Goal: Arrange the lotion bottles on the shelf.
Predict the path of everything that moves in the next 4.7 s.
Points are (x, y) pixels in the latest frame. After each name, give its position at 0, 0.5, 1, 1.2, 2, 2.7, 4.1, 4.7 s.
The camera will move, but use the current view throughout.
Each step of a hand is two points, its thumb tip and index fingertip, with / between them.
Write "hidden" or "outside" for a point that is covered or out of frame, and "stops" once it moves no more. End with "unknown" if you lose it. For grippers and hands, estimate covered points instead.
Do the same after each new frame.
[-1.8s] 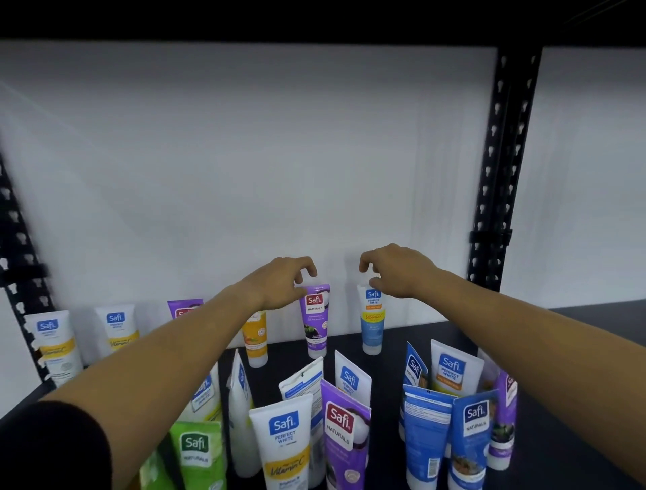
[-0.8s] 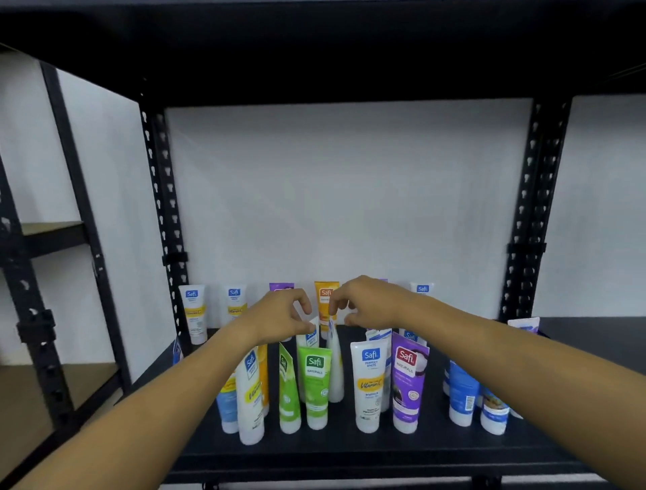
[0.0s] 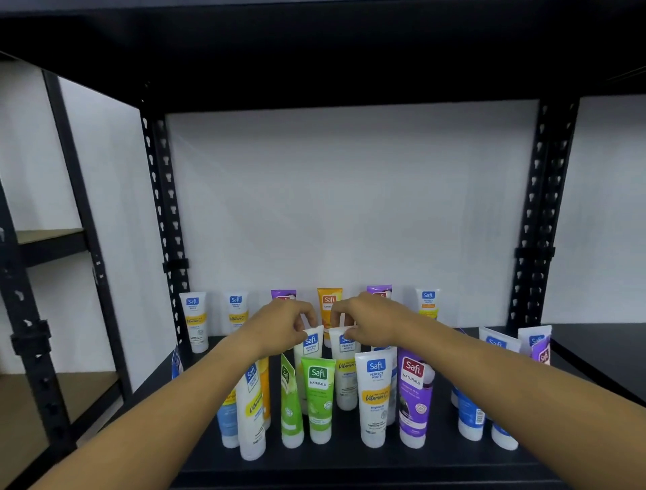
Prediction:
white tube with lemon-yellow band: (308, 353) (307, 352) (339, 307) (385, 285) (501, 298) (500, 310) (514, 309) (518, 309)
white tube with lemon-yellow band: (346, 368) (348, 361) (417, 288) (472, 268) (549, 299) (550, 309) (563, 307) (565, 301)
left hand: (306, 334)/(316, 326) (308, 337)/(315, 325) (337, 275)/(346, 266) (379, 253)/(389, 246) (488, 277)/(497, 271) (486, 292)/(493, 284) (491, 293)/(499, 285) (490, 288)/(489, 280)
right hand: (344, 333)/(335, 324) (348, 330)/(337, 320) (418, 251)/(402, 247) (472, 234)/(454, 231) (546, 275)/(532, 273) (546, 290)/(531, 286) (531, 336)/(548, 303) (532, 352)/(548, 324)

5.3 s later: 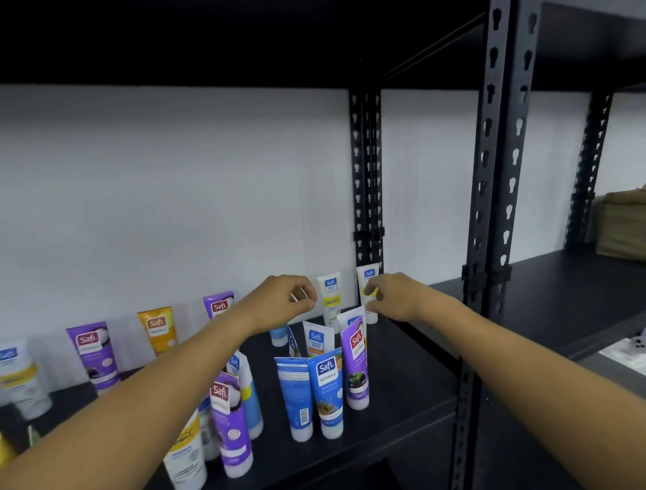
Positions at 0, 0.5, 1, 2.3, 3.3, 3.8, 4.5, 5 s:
white and blue tube with orange label: (318, 339) (318, 341) (317, 334) (344, 307) (346, 308) stops
white tube with golden-yellow band: (350, 317) (350, 320) (360, 322) (382, 304) (393, 308) stops
left hand: (313, 302)/(316, 299) (318, 329)/(324, 323) (316, 319)/(320, 308) (342, 290)/(345, 282) (343, 303)/(344, 283) (337, 301)/(342, 286) (343, 303)/(347, 284) (342, 302)/(347, 284)
right hand: (367, 304)/(366, 293) (366, 311)/(351, 312) (369, 302)/(359, 303) (391, 275)/(381, 276) (382, 314)/(410, 284) (381, 322)/(400, 288) stops

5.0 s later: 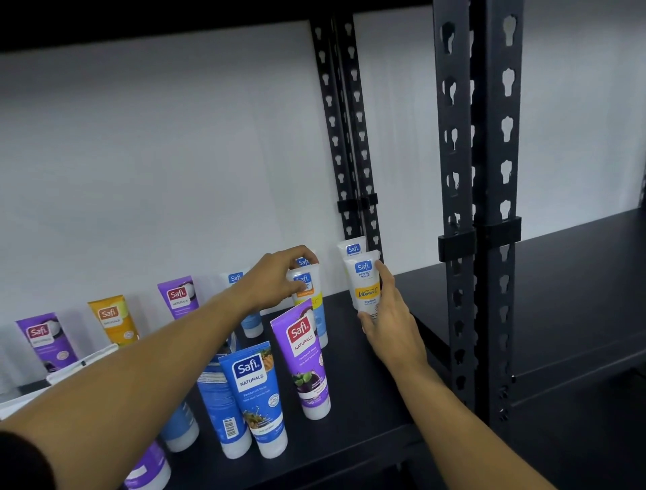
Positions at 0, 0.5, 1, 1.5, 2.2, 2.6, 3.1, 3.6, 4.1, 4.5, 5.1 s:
white and blue tube with orange label: (310, 295) (304, 292) (253, 305) stops
white tube with golden-yellow band: (365, 289) (363, 287) (337, 285) stops
purple Safi Naturals tube: (147, 468) (147, 468) (147, 468) (147, 468) (136, 430) (140, 427) (135, 429) (68, 313) (76, 249) (138, 299) (162, 338)
blue Safi Naturals tube: (222, 409) (222, 409) (222, 409) (222, 409) (220, 405) (221, 405) (216, 406) (168, 289) (158, 237) (210, 288) (233, 328)
left hand: (308, 284)/(313, 262) (299, 279)/(298, 258) (246, 296)/(249, 283) (168, 312)/(181, 300) (99, 381)/(114, 365) (106, 386)/(121, 362) (106, 383)/(121, 358) (22, 243)/(40, 221) (52, 193)/(58, 177) (127, 259)/(128, 247) (153, 306)/(157, 292)
right hand: (363, 312)/(380, 263) (361, 310)/(385, 263) (356, 356)/(381, 312) (345, 318)/(348, 299) (177, 362)/(195, 346) (193, 366)/(190, 359) (190, 362)/(189, 365) (144, 230)/(133, 225) (137, 185)/(135, 178) (203, 247)/(192, 249) (223, 291)/(216, 290)

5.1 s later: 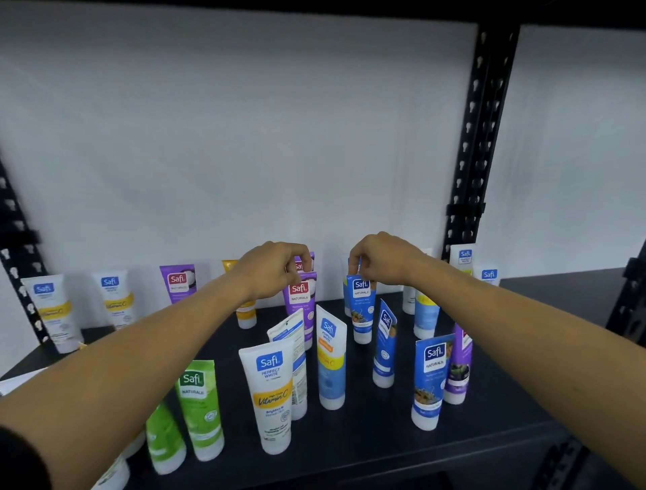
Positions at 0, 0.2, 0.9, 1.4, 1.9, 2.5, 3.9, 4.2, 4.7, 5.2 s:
blue Safi Naturals tube: (361, 308) (362, 311) (365, 313) (363, 313) (360, 313) (362, 313) (360, 331) stops
white tube with lemon-yellow band: (294, 354) (294, 354) (294, 354) (294, 354) (294, 354) (294, 354) (293, 362) (287, 330) (282, 327) (222, 325)
white and blue tube with orange label: (331, 358) (331, 358) (331, 358) (331, 358) (331, 358) (331, 358) (331, 359) (334, 359) (335, 357) (299, 318)
left hand: (303, 277)/(304, 264) (303, 278)/(304, 268) (303, 277)/(306, 268) (305, 277)/(309, 269) (305, 277)/(309, 268) (303, 279)/(306, 268) (269, 327)/(287, 318) (283, 324)/(281, 313) (270, 319)/(287, 304) (212, 278)/(229, 271)
right hand: (361, 274)/(354, 271) (362, 276)/(354, 274) (368, 279)/(359, 278) (367, 278)/(357, 278) (363, 277)/(355, 276) (366, 277)/(357, 277) (328, 328)/(329, 308) (338, 322)/(331, 307) (337, 323)/(321, 307) (300, 283)/(281, 270)

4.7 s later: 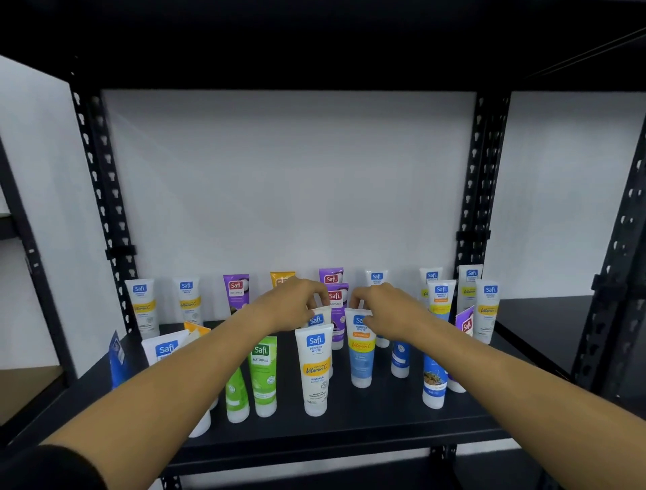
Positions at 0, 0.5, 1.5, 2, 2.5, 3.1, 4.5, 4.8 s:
white tube with lemon-yellow band: (321, 321) (280, 316) (225, 313) (228, 323) (229, 321) (227, 321) (221, 322) (221, 322)
white and blue tube with orange label: (361, 348) (335, 315) (283, 310) (285, 317) stops
left hand: (314, 312)/(327, 302) (275, 279)/(287, 275) (220, 286)/(231, 279) (222, 293)/(233, 287) (222, 293)/(233, 285) (223, 294)/(233, 288) (181, 285)/(189, 286) (167, 335)/(167, 330)
right hand: (364, 318)/(352, 306) (337, 286)/(323, 276) (281, 286)/(271, 280) (282, 294)/(274, 288) (282, 294)/(275, 286) (284, 297)/(272, 286) (243, 289)/(238, 277) (201, 314)/(198, 303)

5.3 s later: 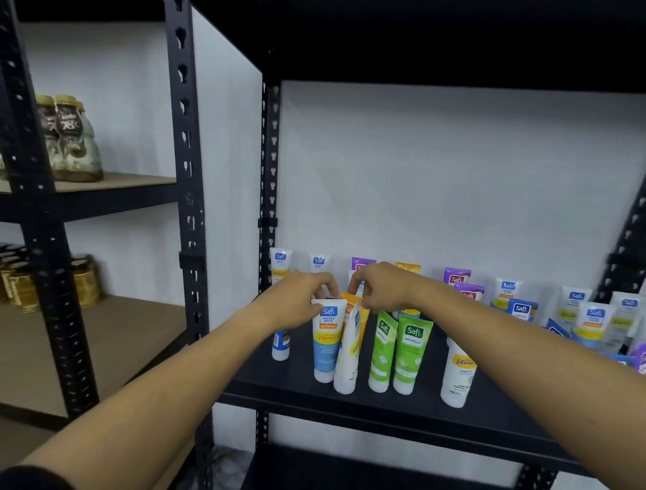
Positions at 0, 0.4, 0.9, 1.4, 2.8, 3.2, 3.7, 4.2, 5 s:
white and blue tube with orange label: (327, 339) (328, 339) (310, 279) (271, 284) stops
orange Safi Naturals tube: (360, 316) (359, 317) (341, 299) (316, 293) (307, 299) stops
left hand: (325, 307)/(336, 295) (330, 309)/(337, 297) (300, 248)/(311, 241) (257, 261)/(270, 256) (274, 306)/(259, 275) stops
right hand: (367, 301)/(350, 295) (361, 303)/(348, 294) (353, 272)/(343, 267) (326, 266)/(315, 261) (312, 275)/(306, 266) stops

